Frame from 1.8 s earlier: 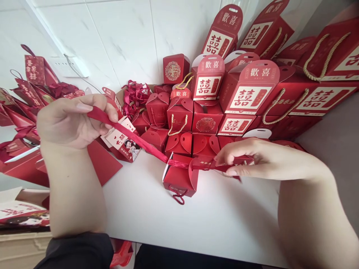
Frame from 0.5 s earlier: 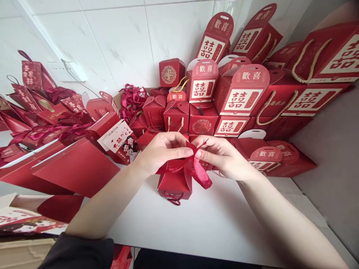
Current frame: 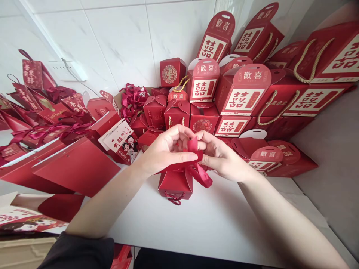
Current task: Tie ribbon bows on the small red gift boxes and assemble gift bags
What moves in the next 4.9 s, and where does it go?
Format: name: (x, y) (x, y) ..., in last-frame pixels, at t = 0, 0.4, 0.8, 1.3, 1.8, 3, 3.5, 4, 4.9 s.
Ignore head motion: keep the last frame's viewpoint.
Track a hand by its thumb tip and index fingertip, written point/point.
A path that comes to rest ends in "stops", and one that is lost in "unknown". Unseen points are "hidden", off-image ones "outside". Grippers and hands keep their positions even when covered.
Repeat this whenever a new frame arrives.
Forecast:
small red gift box with petal flaps: (176, 182) (176, 182) (176, 182) (176, 182) (176, 181) (193, 189) stops
red satin ribbon: (194, 159) (194, 157) (192, 153) (192, 153) (197, 132) (227, 127) (237, 140) (195, 146) (197, 158)
left hand: (198, 156)/(193, 141) (197, 148)/(192, 147) (193, 138)/(190, 147) (192, 141)/(190, 149) (181, 177)/(200, 144) (191, 187)/(199, 183) (194, 185)/(197, 178) (198, 183)/(196, 181) (197, 174)/(200, 176)
right hand: (195, 157)/(194, 150) (194, 152)/(199, 147) (195, 147)/(199, 149) (192, 150)/(196, 144) (209, 117)/(211, 122) (249, 103)/(246, 104) unknown

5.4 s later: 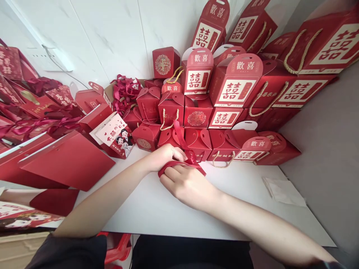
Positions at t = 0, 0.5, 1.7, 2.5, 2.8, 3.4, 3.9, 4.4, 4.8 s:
small red gift box with petal flaps: (188, 170) (187, 179) (186, 181) (185, 179) (186, 180) (185, 175) (187, 173) stops
red satin ribbon: (184, 159) (175, 169) (188, 181) (188, 181) (188, 180) (196, 162) (195, 169) (192, 168) (194, 166)
right hand: (170, 177)/(169, 185) (190, 164)/(197, 167) (189, 165)/(182, 167) (193, 168)/(187, 162) (193, 167)/(184, 163) (239, 144)/(228, 144) (200, 155)/(203, 166) (199, 170)/(202, 169) (205, 150)/(198, 155)

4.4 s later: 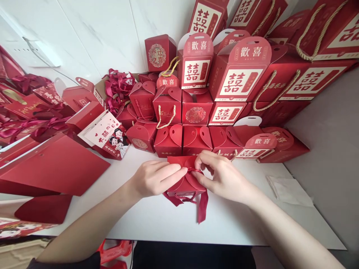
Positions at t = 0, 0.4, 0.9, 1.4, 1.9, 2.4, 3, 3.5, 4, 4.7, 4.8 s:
red satin ribbon: (191, 172) (192, 169) (190, 169) (187, 170) (185, 170) (185, 170) (184, 168) (185, 169) (183, 174) (185, 172) (186, 169)
left hand: (178, 171)/(184, 170) (179, 170)/(186, 171) (178, 171)/(186, 171) (175, 174)/(169, 175) (174, 164)/(168, 167) (174, 172)/(174, 174) (171, 164)/(160, 174) (167, 167)/(160, 175) (161, 186)/(156, 184) (181, 174)/(180, 177) (182, 168)/(181, 172)
right hand: (198, 173)/(201, 172) (204, 151)/(196, 156) (196, 161)/(194, 160) (197, 170)/(196, 163) (198, 172)/(196, 164) (198, 172)/(196, 164) (208, 168)/(204, 161) (201, 163)/(208, 175) (200, 173)/(209, 176) (202, 168)/(206, 174) (205, 166)/(210, 174)

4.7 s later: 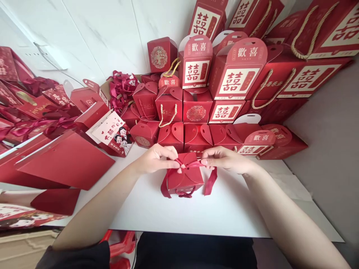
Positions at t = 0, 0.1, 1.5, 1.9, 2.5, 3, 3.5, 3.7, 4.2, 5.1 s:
left hand: (182, 167)/(181, 171) (183, 162)/(182, 167) (185, 166)/(174, 162) (183, 161)/(175, 160) (181, 165)/(181, 160) (179, 163)/(183, 167) (180, 163)/(185, 166) (179, 163)/(184, 167) (183, 166)/(184, 171) (178, 161)/(173, 167)
right hand: (202, 163)/(206, 168) (205, 160)/(210, 168) (189, 158)/(189, 157) (189, 163)/(186, 166) (187, 164)/(187, 164) (191, 160)/(187, 160) (190, 163)/(185, 164) (192, 164)/(188, 165) (188, 166)/(187, 165) (191, 163)/(195, 166)

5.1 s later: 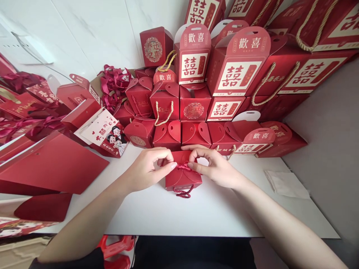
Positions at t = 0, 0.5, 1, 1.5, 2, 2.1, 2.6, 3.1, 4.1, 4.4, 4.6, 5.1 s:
left hand: (175, 164)/(169, 170) (164, 164)/(158, 167) (158, 167)/(169, 178) (161, 162)/(174, 162) (169, 160)/(167, 167) (169, 163)/(168, 170) (178, 181)/(166, 172) (176, 176)/(164, 169) (175, 161)/(164, 170) (173, 160)/(162, 168) (173, 158)/(162, 169) (178, 170)/(163, 168)
right hand: (189, 164)/(193, 167) (198, 166)/(202, 167) (195, 166)/(192, 162) (194, 164)/(194, 165) (194, 161)/(195, 166) (193, 161)/(196, 167) (190, 166)/(196, 177) (192, 166)/(200, 171) (185, 166)/(191, 169) (187, 163)/(192, 169) (191, 164)/(199, 172) (206, 177)/(212, 181)

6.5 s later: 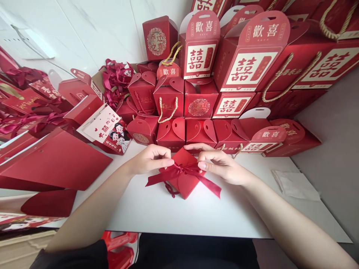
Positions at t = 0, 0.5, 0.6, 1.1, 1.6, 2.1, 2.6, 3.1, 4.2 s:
left hand: (175, 162)/(164, 168) (175, 162)/(164, 167) (174, 161)/(163, 167) (174, 163)/(163, 173) (177, 160)/(160, 170) (179, 160)/(163, 168) (171, 173)/(165, 162) (163, 175)/(171, 169) (169, 171)/(158, 186)
right hand: (199, 165)/(205, 173) (200, 160)/(206, 169) (201, 158)/(199, 163) (203, 164)/(204, 190) (204, 167)/(215, 173) (212, 181)/(223, 184) (196, 160)/(197, 162) (198, 170)/(200, 171) (197, 163)/(206, 168)

